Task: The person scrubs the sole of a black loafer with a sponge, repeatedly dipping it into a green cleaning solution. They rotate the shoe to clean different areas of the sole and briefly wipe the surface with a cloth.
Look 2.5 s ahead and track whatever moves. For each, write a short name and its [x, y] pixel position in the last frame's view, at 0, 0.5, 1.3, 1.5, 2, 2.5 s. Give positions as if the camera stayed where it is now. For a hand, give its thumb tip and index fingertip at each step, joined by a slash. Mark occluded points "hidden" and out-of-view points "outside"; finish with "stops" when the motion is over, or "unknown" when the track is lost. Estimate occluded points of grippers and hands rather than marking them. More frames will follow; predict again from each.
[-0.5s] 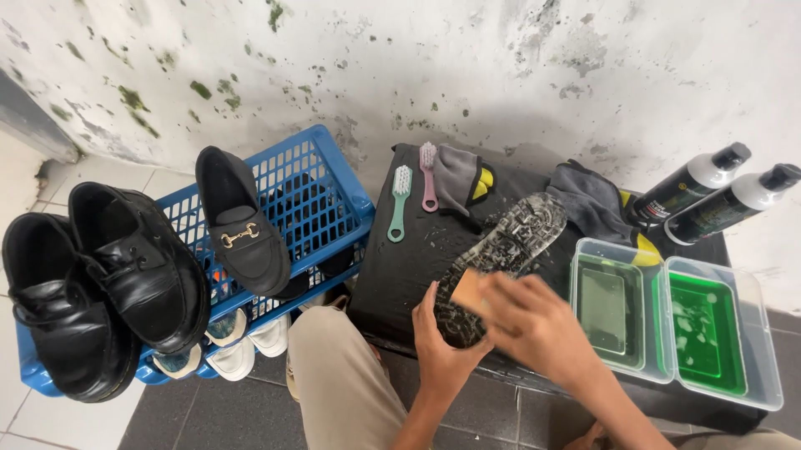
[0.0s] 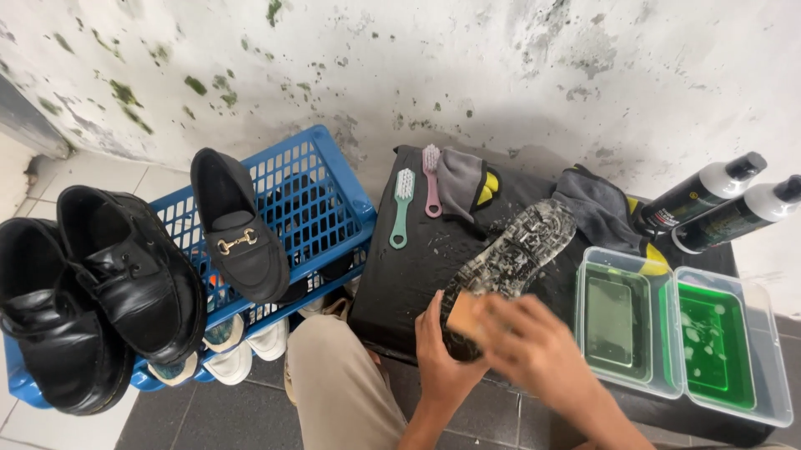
orange-tan scrubbing block: [469, 316] [465, 339] [550, 231] [525, 275] [467, 353] [471, 354]
left hand: [501, 348]/[442, 295] [495, 348]/[441, 295] [496, 348]/[441, 296] [498, 346]/[441, 296] [483, 349]/[446, 291] [484, 351]/[448, 295]
right hand: [489, 350]/[477, 321] [486, 368]/[473, 348] [553, 256]/[560, 225] [534, 305]/[533, 272] [487, 385]/[472, 349] [498, 380]/[475, 352]

